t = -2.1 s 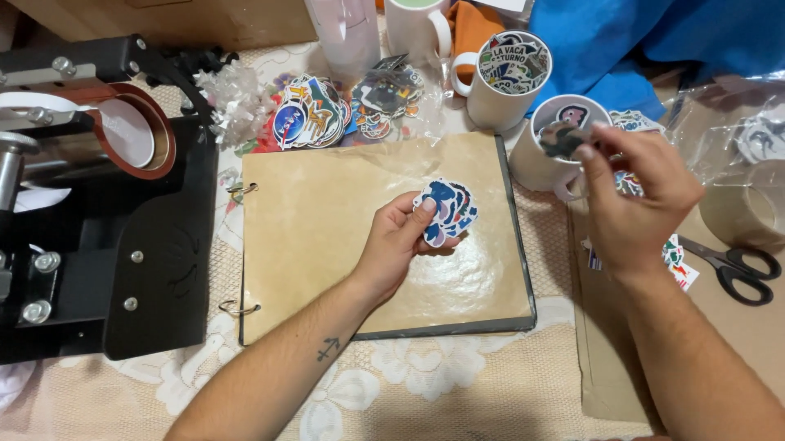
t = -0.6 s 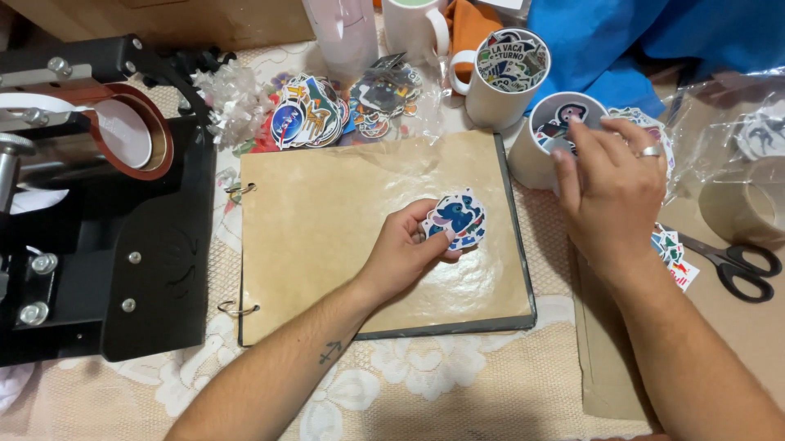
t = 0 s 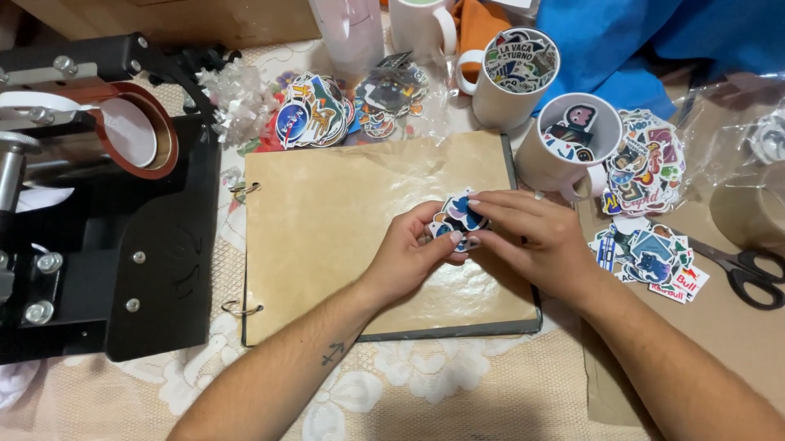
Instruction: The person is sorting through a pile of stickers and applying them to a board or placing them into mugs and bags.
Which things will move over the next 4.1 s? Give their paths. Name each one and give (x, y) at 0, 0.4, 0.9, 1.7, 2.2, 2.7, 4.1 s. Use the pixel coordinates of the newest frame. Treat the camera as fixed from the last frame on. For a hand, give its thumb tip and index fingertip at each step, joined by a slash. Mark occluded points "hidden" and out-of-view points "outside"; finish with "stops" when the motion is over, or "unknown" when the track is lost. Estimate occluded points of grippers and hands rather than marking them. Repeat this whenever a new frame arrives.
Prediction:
small stack of colorful stickers: (454, 225) (463, 227) (462, 231) (456, 226) (455, 225) (468, 204) (589, 151)
blue cartoon sticker: (464, 211) (495, 188) (565, 135) hidden hidden hidden hidden
black cat sticker with red flowers: hidden (471, 221) (483, 229) (495, 212) hidden hidden hidden
orange ticket sticker: hidden hidden (436, 228) (432, 224) (430, 225) (429, 242) (437, 228)
left hand: (459, 236)/(466, 210) (460, 237)/(468, 212) (467, 243)/(463, 218) (466, 238)/(460, 211) (462, 240)/(459, 214) (437, 202)/(455, 200) (451, 227)/(449, 190)
right hand: (469, 231)/(467, 202) (511, 197)/(508, 181) (541, 179)/(555, 154) (500, 205)/(497, 189) (555, 151)/(579, 121) (496, 207)/(502, 188) (605, 154)/(634, 139)

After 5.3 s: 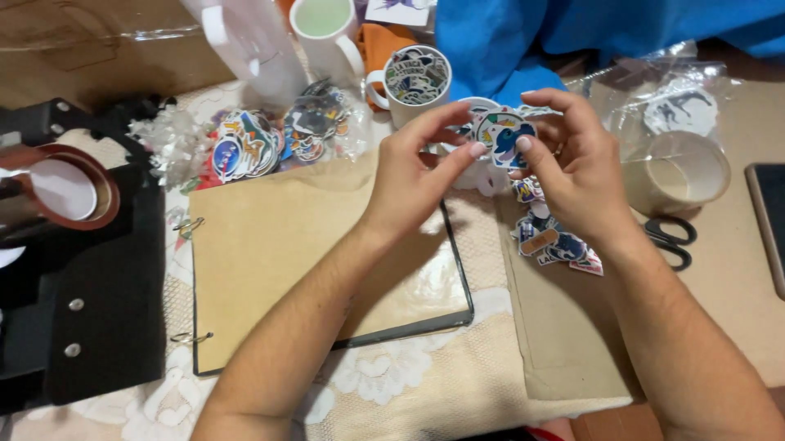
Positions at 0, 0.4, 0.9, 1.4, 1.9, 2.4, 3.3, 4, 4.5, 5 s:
small stack of colorful stickers: (503, 137) (483, 124) (481, 111) (484, 100) (472, 142) stops
clear plastic bag of stickers: (529, 187) (529, 187) (529, 187) (529, 187) (529, 187) (529, 187) (529, 187) (529, 187) (546, 152) (537, 124)
small dark green sticker: hidden hidden hidden (440, 113) (440, 115) (551, 186) (556, 241) (556, 241) (556, 241) hidden
left hand: (482, 145)/(473, 100) (464, 136)/(466, 106) (447, 125)/(444, 98) (445, 120)/(437, 98) (432, 115)/(437, 99) (484, 142)/(489, 136) (454, 116)/(461, 112) (499, 252)/(492, 241) (448, 257)/(449, 260) (410, 224)/(440, 200)
right hand: (518, 140)/(524, 99) (493, 116)/(480, 90) (497, 101)/(492, 71) (487, 94)/(484, 83) (482, 106)/(471, 90) (582, 171)/(556, 178) (608, 197)/(611, 195) (568, 219)/(584, 192) (652, 91)/(669, 95) outside

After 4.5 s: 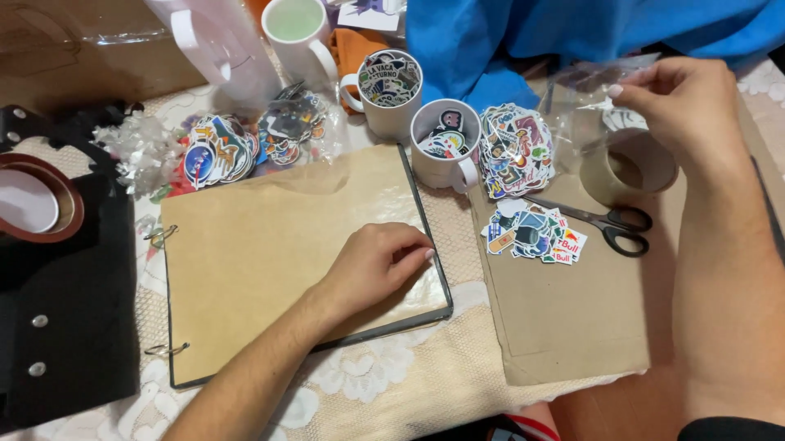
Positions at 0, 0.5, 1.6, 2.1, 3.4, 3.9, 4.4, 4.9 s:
clear plastic bag of stickers: (515, 149) (517, 114) (295, 291) (302, 269) (287, 269) (306, 266) (380, 241) (573, 114)
handful of stickers with maroon Uno card: hidden hidden hidden hidden (281, 260) (304, 238) (436, 175) (627, 78)
left hand: (427, 252)/(428, 255) (389, 220)/(417, 198) (274, 271)/(288, 245) (278, 262)/(290, 242) (199, 259)/(254, 231) (273, 255)/(287, 238) (380, 249)/(364, 205) (558, 115)/(524, 87)
right hand: (608, 92)/(623, 95) outside (320, 280)/(317, 260) (313, 235)/(301, 208) (284, 295)/(287, 277) (292, 262)/(297, 236) (425, 193)/(429, 174) (615, 94)/(618, 78)

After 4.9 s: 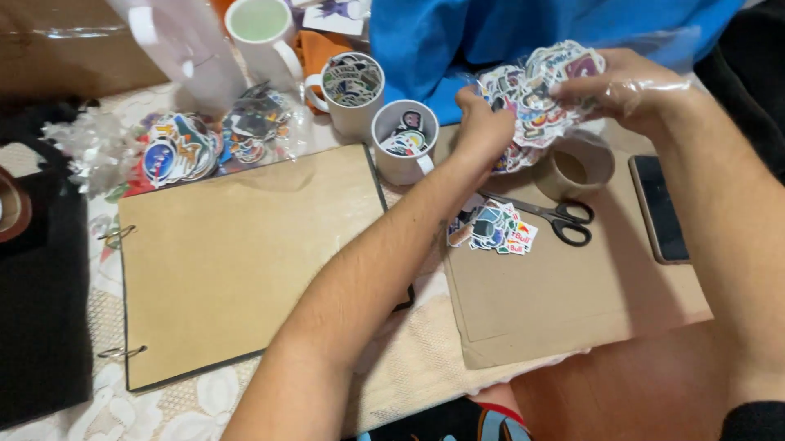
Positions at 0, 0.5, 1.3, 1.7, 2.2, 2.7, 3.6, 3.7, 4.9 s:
clear plastic bag of stickers: (515, 116) (517, 124) (501, 134) (494, 138) stops
handful of stickers with maroon Uno card: (558, 83) (541, 104) (416, 163) (295, 232) (279, 234) (285, 233) (303, 241) (302, 243) (300, 254)
round blue patterned sticker: hidden hidden hidden hidden hidden hidden (294, 286) (291, 287) (293, 319)
portrait sticker with white backing: hidden hidden hidden hidden hidden (284, 264) (333, 243) (325, 247) (316, 244)
left hand: (500, 116)/(471, 91) (507, 158)/(500, 99) (313, 197)/(368, 170) (286, 242)/(294, 222) (250, 218)/(293, 213) (264, 226)/(291, 219) (299, 249)/(305, 228) (298, 248)/(304, 230) (305, 253)/(303, 233)
right hand: (548, 97)/(552, 84) (534, 117)/(539, 108) (409, 181)/(413, 160) (296, 253)/(296, 200) (276, 284)/(268, 246) (296, 260)/(285, 253) (339, 246)/(341, 220) (331, 245)/(334, 221) (320, 256)/(319, 242)

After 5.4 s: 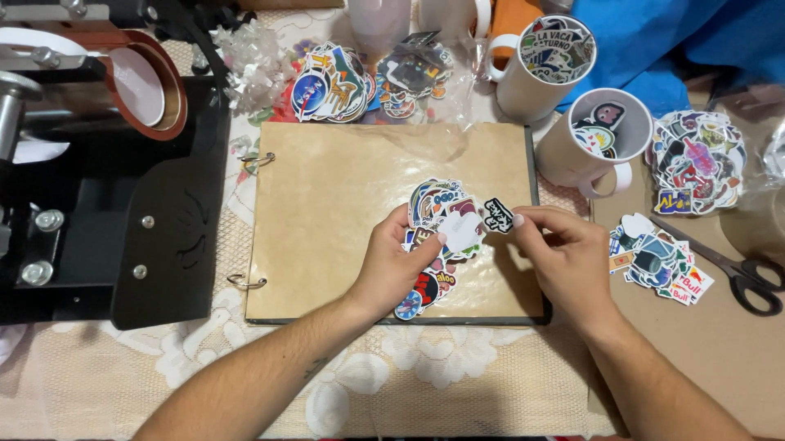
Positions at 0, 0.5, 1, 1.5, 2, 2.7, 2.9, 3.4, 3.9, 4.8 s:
black and white La Renga sticker: (498, 216) (615, 238) (661, 236) (708, 234) stops
round blue patterned sticker: (408, 304) (409, 308) (410, 309) (408, 311) (449, 282) (546, 266) (575, 261) (651, 248) (675, 273) (675, 273)
round black and red sticker: (424, 288) (427, 295) (426, 297) (423, 298) (442, 273) (469, 237) (474, 246) (487, 270) (483, 258) (493, 241)
portrait sticker with white backing: (460, 230) (463, 231) (461, 231) (459, 229) (451, 220) (478, 210) (492, 224) (503, 263) stops
left hand: (447, 241)/(444, 215) (446, 238)/(441, 222) (446, 237)/(438, 224) (442, 234)/(438, 216) (432, 230)/(421, 201) (448, 244)/(437, 212) (449, 245)/(436, 216) (450, 241)/(437, 218) (444, 238)/(431, 194) (453, 238)/(448, 212)
right hand: (514, 221)/(507, 221) (642, 242)/(632, 247) (704, 234)/(705, 237) (417, 335)/(441, 292) (450, 290)/(454, 270) (473, 239)/(487, 234) (505, 248)/(518, 239) (639, 253)/(649, 239) (481, 268)/(483, 242) (495, 246)/(496, 219)

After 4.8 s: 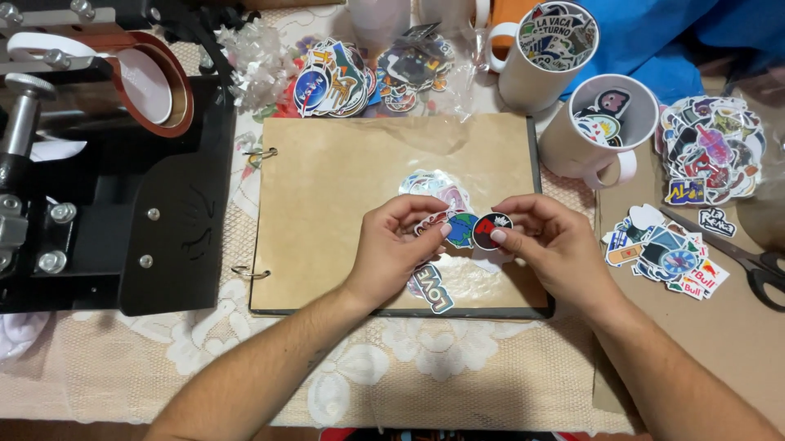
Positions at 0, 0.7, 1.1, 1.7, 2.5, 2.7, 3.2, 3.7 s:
round black and red sticker: (492, 232) (610, 107) hidden hidden hidden hidden hidden hidden
blue and green Earth sticker: (461, 229) (493, 202) (591, 130) (634, 122) (682, 99) (612, 130) hidden hidden
red and white cartoon sticker: (430, 225) (457, 190) (556, 115) (613, 92) (624, 116) hidden hidden hidden
portrait sticker with white backing: (500, 253) (500, 253) (500, 253) (500, 253) (500, 253) (500, 253) (486, 291) (518, 282)
LOVE lettering sticker: (433, 289) (433, 289) (433, 289) (433, 289) (433, 289) (433, 289) (440, 309) (440, 308)
left hand: (451, 228)/(446, 203) (475, 199)/(467, 176) (572, 126)/(560, 109) (599, 81)/(620, 72) (603, 98)/(636, 99) (564, 114)/(594, 99) (440, 324)/(445, 297) (438, 325)/(445, 307)
right hand: (494, 237)/(495, 210) (611, 109)/(616, 100) (620, 96)/(609, 95) (625, 106)/(637, 90) (688, 103)/(691, 103) (632, 114)/(647, 98) (488, 328)/(488, 293) (537, 266)/(517, 263)

